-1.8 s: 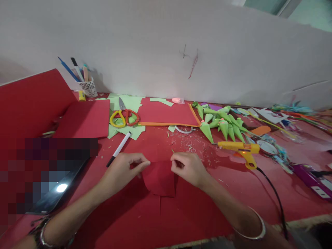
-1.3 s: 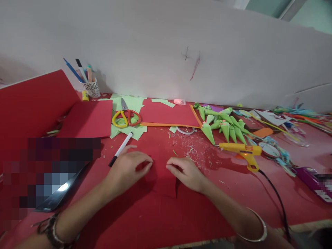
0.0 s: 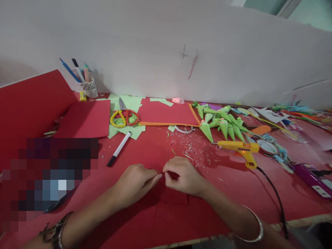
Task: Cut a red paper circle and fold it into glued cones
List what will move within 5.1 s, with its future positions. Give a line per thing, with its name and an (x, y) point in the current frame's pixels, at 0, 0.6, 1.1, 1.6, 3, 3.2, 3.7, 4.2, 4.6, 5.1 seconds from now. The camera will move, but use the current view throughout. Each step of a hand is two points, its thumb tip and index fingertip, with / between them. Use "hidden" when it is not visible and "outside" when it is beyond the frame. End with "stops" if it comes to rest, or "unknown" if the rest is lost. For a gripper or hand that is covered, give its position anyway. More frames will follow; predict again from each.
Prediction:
red paper half-circle, first piece: (171, 194) (162, 164) (160, 149) (170, 159) (161, 173) (158, 178) (156, 177) (154, 184) (153, 181) (151, 177)
left hand: (159, 174)/(151, 187) (144, 152)/(135, 168) (144, 149)/(143, 164) (154, 162)/(154, 173) (144, 156)/(146, 138) (151, 162)/(154, 159) (149, 155)/(138, 167) (150, 158)/(140, 172) (146, 154)/(136, 166) (145, 152)/(138, 166)
right hand: (167, 174)/(165, 178) (177, 156)/(177, 161) (175, 158)/(172, 162) (178, 160)/(172, 155) (175, 154)/(169, 158) (172, 158)/(167, 163) (175, 152)/(178, 165) (172, 158)/(179, 171) (168, 165)/(182, 176) (166, 164)/(180, 170)

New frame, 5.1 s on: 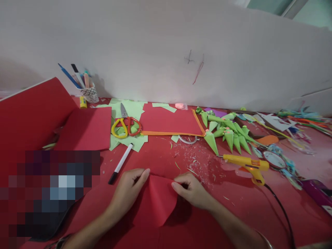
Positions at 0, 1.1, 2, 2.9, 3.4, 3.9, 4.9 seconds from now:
red paper half-circle, first piece: (156, 199) (168, 183) (169, 186) (173, 187) (177, 190) (186, 198) (158, 174)
left hand: (149, 170)/(141, 185) (153, 182)/(157, 175) (154, 181)/(162, 165) (154, 188)/(162, 174) (154, 189)/(162, 174) (140, 169)/(146, 158) (139, 176)/(140, 157)
right hand: (171, 183)/(185, 190) (179, 166)/(181, 158) (180, 179)/(175, 172) (181, 184)/(182, 169) (191, 192)/(190, 176) (195, 193)/(195, 176) (162, 165)/(158, 159)

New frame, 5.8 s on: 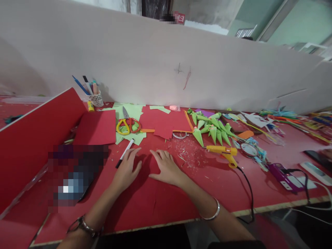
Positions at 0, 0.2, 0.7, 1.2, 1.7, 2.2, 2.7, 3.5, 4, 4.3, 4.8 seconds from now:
red paper half-circle, second piece: (142, 191) (142, 191) (156, 156) (161, 150) (153, 169) (152, 162) (150, 165) (151, 155) (152, 157) (152, 160) (150, 166)
left hand: (139, 161)/(141, 149) (140, 160)/(142, 150) (146, 165)/(145, 150) (144, 150)/(143, 154) (148, 157)/(147, 160) (149, 160)/(152, 152) (153, 160)/(152, 163) (147, 152)/(144, 161) (150, 156)/(148, 160) (151, 161)/(150, 164) (153, 171)/(147, 185)
right hand: (149, 176)/(151, 150) (150, 178)/(151, 149) (161, 153)/(161, 146) unknown

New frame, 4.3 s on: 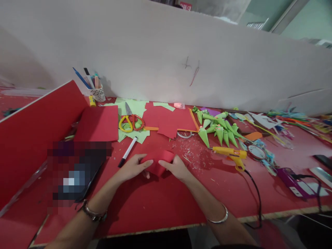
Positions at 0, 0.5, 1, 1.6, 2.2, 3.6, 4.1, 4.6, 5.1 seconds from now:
red paper half-circle, second piece: (159, 162) (156, 168) (157, 166) (158, 166) (158, 161) (163, 172) (163, 180) (163, 173) (164, 183)
left hand: (156, 161)/(155, 164) (158, 172)/(151, 187) (159, 173)/(148, 188) (160, 173)/(145, 185) (158, 168)/(145, 181) (152, 166)/(146, 176) (158, 165)/(155, 171) (146, 159)/(148, 159) (159, 170)/(153, 181)
right hand: (159, 161)/(158, 157) (157, 167)/(154, 162) (159, 159)/(159, 163) (166, 152)/(166, 163) (164, 155)/(161, 171) (177, 161)/(175, 164) (162, 168)/(168, 174) (174, 163)/(177, 172) (169, 170)/(171, 176)

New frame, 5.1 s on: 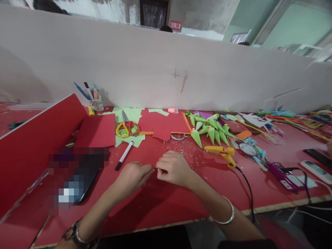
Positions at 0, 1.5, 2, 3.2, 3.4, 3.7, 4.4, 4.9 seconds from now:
red paper half-circle, second piece: (157, 181) (152, 169) (150, 170) (149, 172) (150, 173) (153, 172) (158, 174) (163, 176)
left hand: (152, 170)/(147, 180) (157, 176)/(152, 175) (153, 179)/(153, 178) (155, 181)/(148, 186) (155, 177)/(148, 184) (150, 174)/(144, 183) (141, 173)/(152, 165) (150, 175)/(157, 165)
right hand: (161, 169)/(163, 174) (149, 188)/(152, 179) (148, 194)/(157, 181) (150, 189)/(154, 183) (152, 186)/(154, 182) (161, 173)/(162, 177) (176, 160)/(176, 157) (175, 172)/(172, 166)

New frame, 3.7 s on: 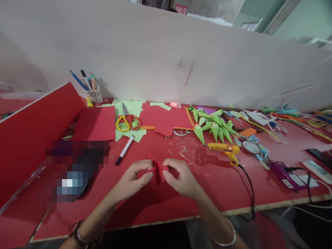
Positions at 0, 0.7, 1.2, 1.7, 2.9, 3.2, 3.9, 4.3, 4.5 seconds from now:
red paper half-circle, second piece: (158, 172) (161, 171) (166, 174) (168, 175) (176, 173) (167, 165) (170, 172) stops
left hand: (153, 171)/(146, 180) (142, 168)/(153, 161) (151, 171)/(158, 161) (150, 173)/(159, 162) (152, 169)/(152, 152) (162, 170)/(163, 150) (159, 176)/(164, 164) (155, 170)/(158, 155) (155, 167)/(157, 151)
right hand: (164, 170)/(165, 175) (178, 156)/(178, 153) (177, 168)/(174, 162) (179, 172)/(173, 168) (182, 166)/(178, 152) (174, 162)/(168, 154) (199, 169)/(191, 170) (232, 163)/(239, 158) (227, 159)/(232, 155)

